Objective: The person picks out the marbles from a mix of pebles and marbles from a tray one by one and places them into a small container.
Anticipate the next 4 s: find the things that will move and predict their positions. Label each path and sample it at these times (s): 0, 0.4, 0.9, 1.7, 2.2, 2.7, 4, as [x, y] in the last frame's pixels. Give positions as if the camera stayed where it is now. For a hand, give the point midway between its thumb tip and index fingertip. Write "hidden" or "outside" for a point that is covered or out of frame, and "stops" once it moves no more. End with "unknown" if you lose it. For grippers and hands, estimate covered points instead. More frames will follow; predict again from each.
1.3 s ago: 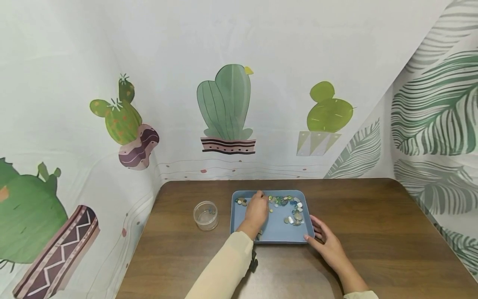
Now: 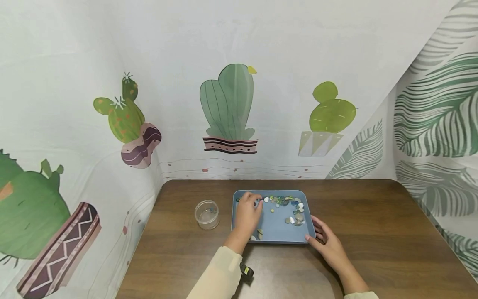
dark glass marble: [262, 200] [252, 202] [235, 205] [208, 211] [206, 211] hidden hidden
left hand: [264, 200] [253, 203] [236, 206] [209, 211] [206, 212] [206, 211] [255, 211]

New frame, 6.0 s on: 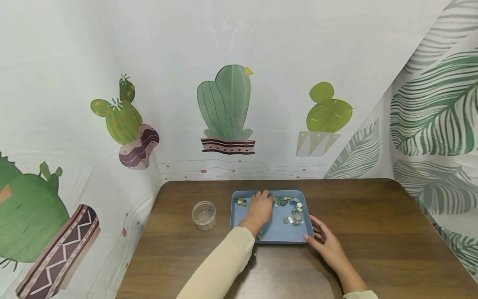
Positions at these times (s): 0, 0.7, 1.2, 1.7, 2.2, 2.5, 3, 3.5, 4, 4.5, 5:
yellow-green glass marble: hidden hidden hidden [270, 200] [269, 201] [264, 202] [253, 203] [237, 205] [219, 206] [207, 207] hidden
left hand: [274, 202] [272, 203] [272, 201] [272, 200] [270, 201] [265, 202] [254, 204] [238, 205] [219, 207] [208, 208] [204, 209]

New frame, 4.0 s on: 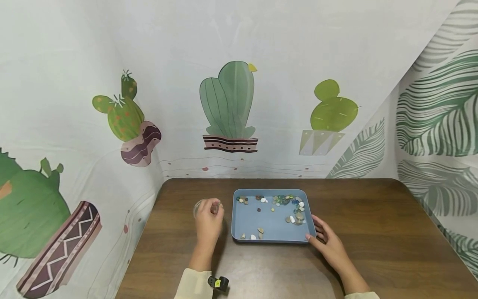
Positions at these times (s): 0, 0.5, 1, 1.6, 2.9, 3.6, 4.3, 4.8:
yellow-green glass marble: [220, 204] [208, 205] hidden hidden [199, 217] stops
left hand: [221, 206] [209, 207] [206, 207] [207, 206] [241, 208] [259, 208] [273, 204] [280, 202]

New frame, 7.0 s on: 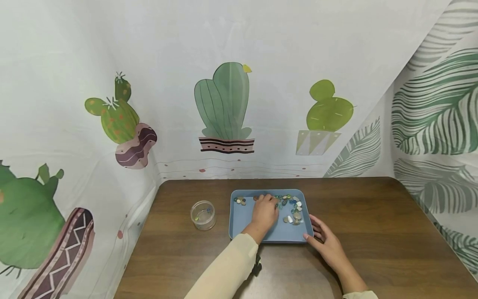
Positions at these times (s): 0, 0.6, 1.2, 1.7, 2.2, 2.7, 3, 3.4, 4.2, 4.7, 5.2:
green glass marble: hidden hidden [271, 201] [260, 203] [242, 206] [217, 209] [209, 212] [202, 212] hidden hidden hidden
left hand: [280, 205] [278, 204] [274, 202] [262, 204] [245, 206] [220, 209] [210, 211] [203, 213] [202, 211] [209, 210] [225, 213]

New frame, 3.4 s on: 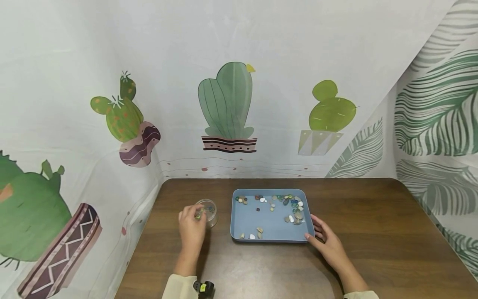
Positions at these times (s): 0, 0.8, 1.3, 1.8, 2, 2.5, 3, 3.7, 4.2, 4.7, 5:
left hand: [205, 211] [204, 210] [211, 209] [227, 212] [235, 213] [256, 220] [274, 219] [291, 215] [297, 212] stops

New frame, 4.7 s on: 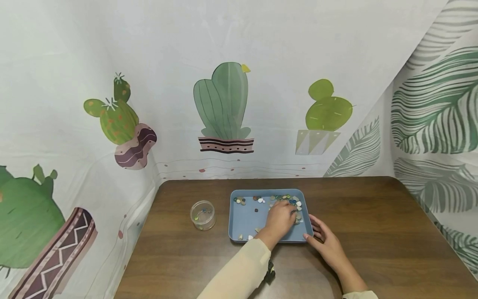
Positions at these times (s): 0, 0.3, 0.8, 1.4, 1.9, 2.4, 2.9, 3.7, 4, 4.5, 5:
clear bluish glass marble: hidden hidden hidden hidden [292, 208] [284, 205] [264, 206] [231, 208] [219, 209] [203, 212] [200, 213]
left hand: [299, 211] [298, 211] [296, 212] [296, 211] [294, 208] [286, 205] [266, 206] [231, 208] [220, 209] [204, 212] [201, 214]

